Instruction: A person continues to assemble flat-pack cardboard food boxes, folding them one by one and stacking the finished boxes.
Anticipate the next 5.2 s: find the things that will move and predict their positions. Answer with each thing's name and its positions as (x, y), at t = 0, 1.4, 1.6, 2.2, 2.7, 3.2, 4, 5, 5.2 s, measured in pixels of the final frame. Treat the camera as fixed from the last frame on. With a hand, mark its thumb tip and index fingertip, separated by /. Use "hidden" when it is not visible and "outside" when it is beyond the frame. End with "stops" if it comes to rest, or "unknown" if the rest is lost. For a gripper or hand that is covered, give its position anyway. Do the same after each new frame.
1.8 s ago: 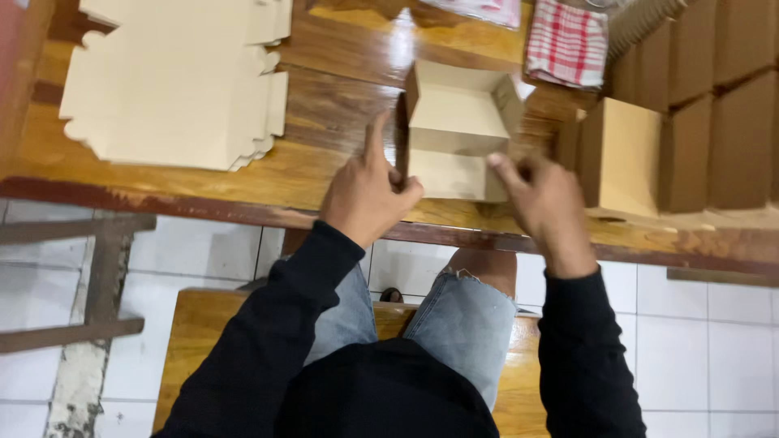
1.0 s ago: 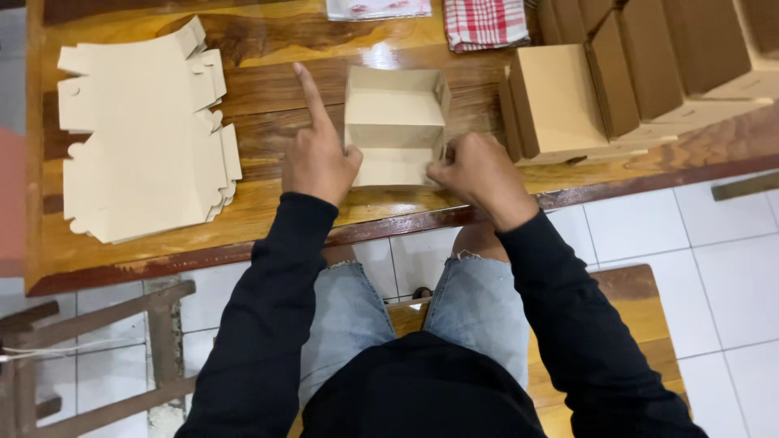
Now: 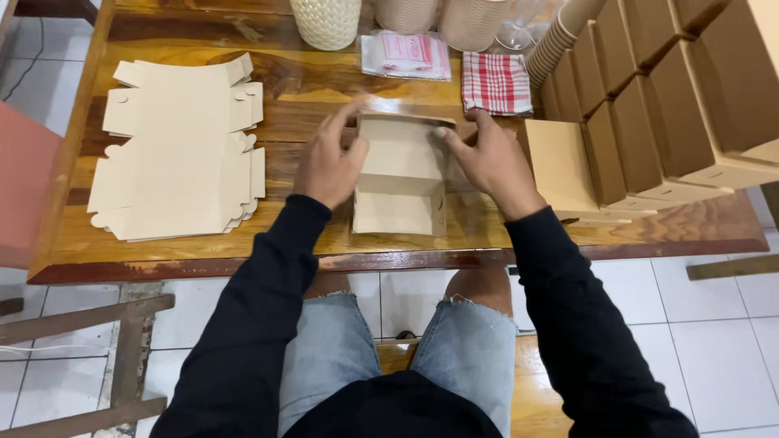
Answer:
brown cardboard food box: (402, 174) (401, 195) (408, 194) (411, 194) (407, 194) (404, 196) (403, 185) (403, 177) (403, 177)
left hand: (361, 136)/(366, 99) (358, 227)/(370, 186) (372, 237)/(368, 183) (385, 236)/(381, 185) (383, 230)/(381, 184) (382, 229)/(384, 189) (373, 216)/(384, 180) (400, 188)/(392, 148) (401, 188)/(385, 148)
right hand: (443, 130)/(467, 118) (436, 233)/(461, 180) (451, 197)/(480, 156) (434, 187)/(449, 172) (446, 180)/(447, 171) (439, 177)/(454, 163) (430, 220)/(430, 178) (403, 191)/(412, 153) (405, 191)/(421, 153)

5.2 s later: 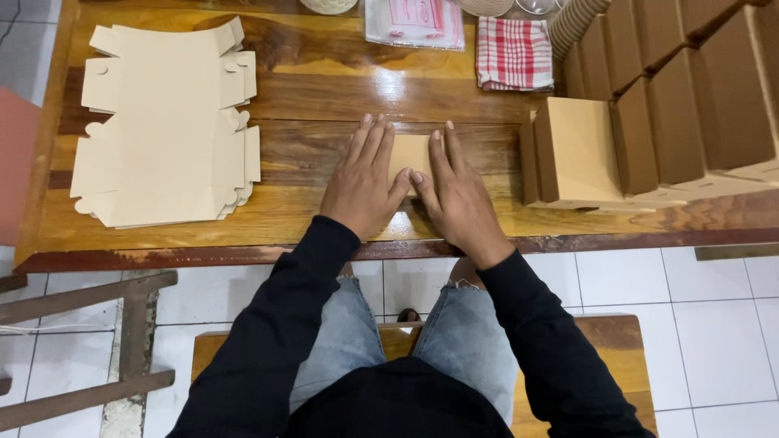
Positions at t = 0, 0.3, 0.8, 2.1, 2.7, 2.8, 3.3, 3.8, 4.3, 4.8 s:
brown cardboard food box: (410, 161) (415, 163) (405, 164) (561, 115) (581, 133) (584, 131) (600, 135) stops
left hand: (408, 173)/(392, 128) (408, 175)/(392, 128) (415, 186)/(355, 111) (566, 106)/(537, 100) (595, 115)/(549, 108) (600, 112)/(555, 106) (616, 123)/(552, 107) (617, 127)/(551, 106) (620, 122)/(549, 106) (414, 168)/(406, 122)
right hand: (413, 176)/(431, 134) (413, 190)/(429, 140) (416, 214)/(433, 143) (422, 206)/(437, 164) (430, 204)/(428, 187) (425, 208)/(424, 192) (428, 207)/(428, 192) (428, 206)/(431, 189) (429, 205)/(433, 185) (435, 192)/(438, 167)

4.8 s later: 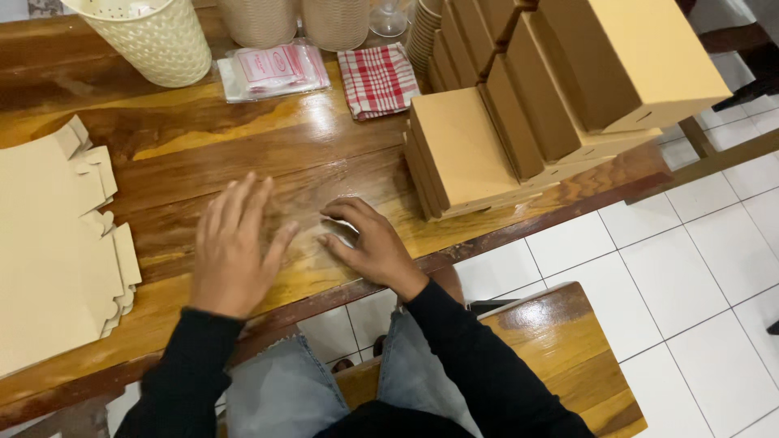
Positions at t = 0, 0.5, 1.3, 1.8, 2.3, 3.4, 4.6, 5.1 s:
flat die-cut cardboard box blank: (46, 249) (46, 249) (32, 249) outside (219, 228) (291, 222) (300, 219) (303, 213)
left hand: (290, 227)/(269, 183) (274, 257)/(239, 222) (64, 344)/(62, 330) outside (272, 301)/(278, 291) (270, 335)/(273, 308) (266, 199)/(222, 160) (272, 169)/(235, 127)
right hand: (325, 241)/(320, 216) (324, 241)/(324, 215) (316, 244)/(316, 218) (319, 241)/(319, 221) (331, 241)/(322, 208) (343, 313)/(329, 295) (273, 196)/(303, 140) (254, 180)/(275, 111)

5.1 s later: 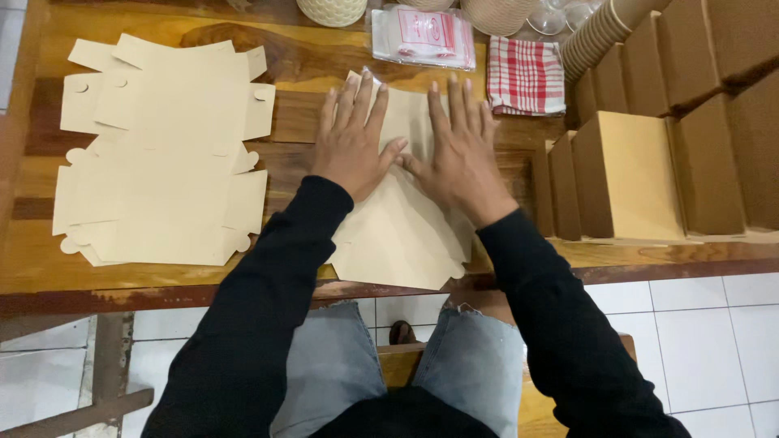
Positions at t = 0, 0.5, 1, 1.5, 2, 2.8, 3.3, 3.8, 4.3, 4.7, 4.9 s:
flat die-cut cardboard box blank: (402, 189) (412, 196) (413, 198) (413, 205) (411, 207) (411, 204) (414, 206) (414, 203) (412, 190) stops
left hand: (405, 139)/(385, 86) (392, 135)/(368, 107) (391, 138)/(388, 102) (384, 142)/(396, 129) (403, 162)/(402, 132) (407, 162)/(390, 119) (410, 168)/(398, 116) (442, 243)/(422, 193) (440, 242)/(419, 193) (439, 243)/(421, 200) (440, 243)/(422, 199)
right hand: (394, 148)/(435, 83) (433, 130)/(425, 117) (441, 128)/(427, 108) (445, 145)/(424, 138) (423, 161)/(401, 123) (428, 155)/(429, 123) (428, 156)/(435, 119) (428, 125)/(429, 87) (425, 102)/(409, 82) (413, 120)/(418, 107) (436, 123)/(441, 125)

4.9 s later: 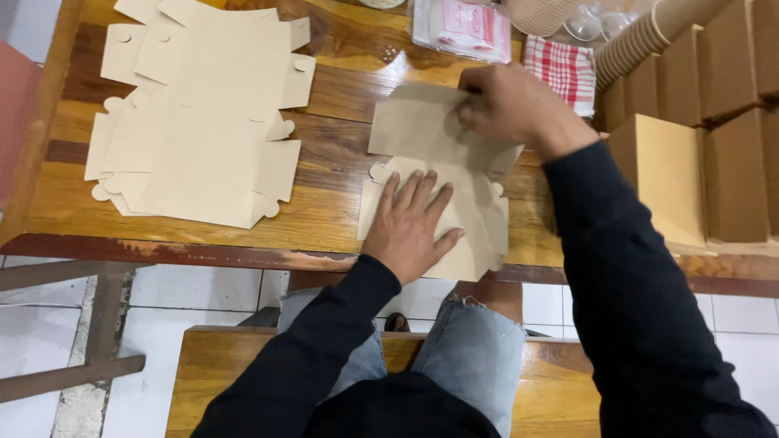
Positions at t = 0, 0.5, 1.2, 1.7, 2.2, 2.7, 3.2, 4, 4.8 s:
flat die-cut cardboard box blank: (438, 176) (430, 212) (435, 220) (432, 218) (435, 218) (433, 222) (437, 181) (437, 163) (440, 216)
left hand: (462, 230)/(448, 186) (458, 264)/(445, 242) (426, 205)/(426, 170) (426, 207)/(412, 161) (436, 212)/(415, 153) (423, 273)/(369, 167) (417, 268)/(400, 188) (445, 230)/(447, 197) (437, 206)/(428, 167)
right hand: (472, 111)/(476, 114) (448, 235)/(442, 204) (430, 235)/(428, 186) (428, 234)/(461, 182) (430, 240)/(464, 178) (462, 219)/(464, 186) (466, 120)/(463, 93) (509, 107)/(494, 108) (450, 272)/(450, 240)

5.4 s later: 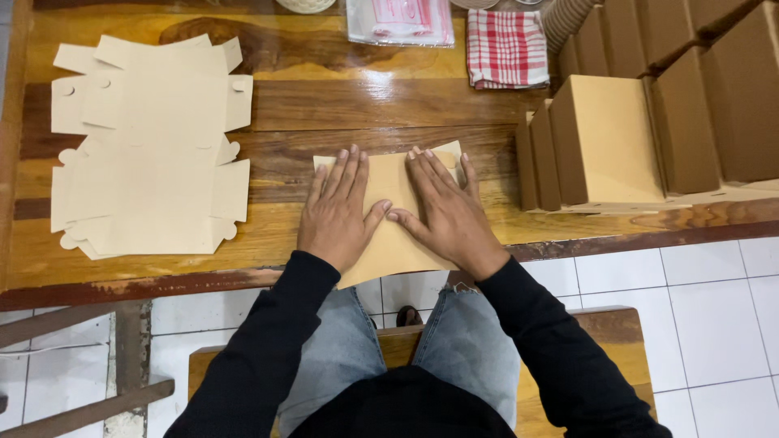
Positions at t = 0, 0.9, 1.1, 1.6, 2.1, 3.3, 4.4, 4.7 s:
flat die-cut cardboard box blank: (389, 212) (390, 212) (389, 212) (378, 141) (383, 154) (388, 148) (388, 172) (388, 175)
left hand: (388, 201)/(367, 159) (310, 180)/(318, 147) (313, 184)/(322, 151) (325, 189)/(310, 142) (322, 202)/(315, 149) (356, 239)/(359, 221) (383, 220)/(387, 187) (393, 226)/(368, 156)
right hand: (388, 216)/(409, 159) (394, 301)/(402, 205) (423, 280)/(405, 224) (427, 73)/(433, 64) (414, 88)/(406, 55) (429, 233)/(422, 225) (396, 211)/(403, 170) (395, 220)/(406, 171)

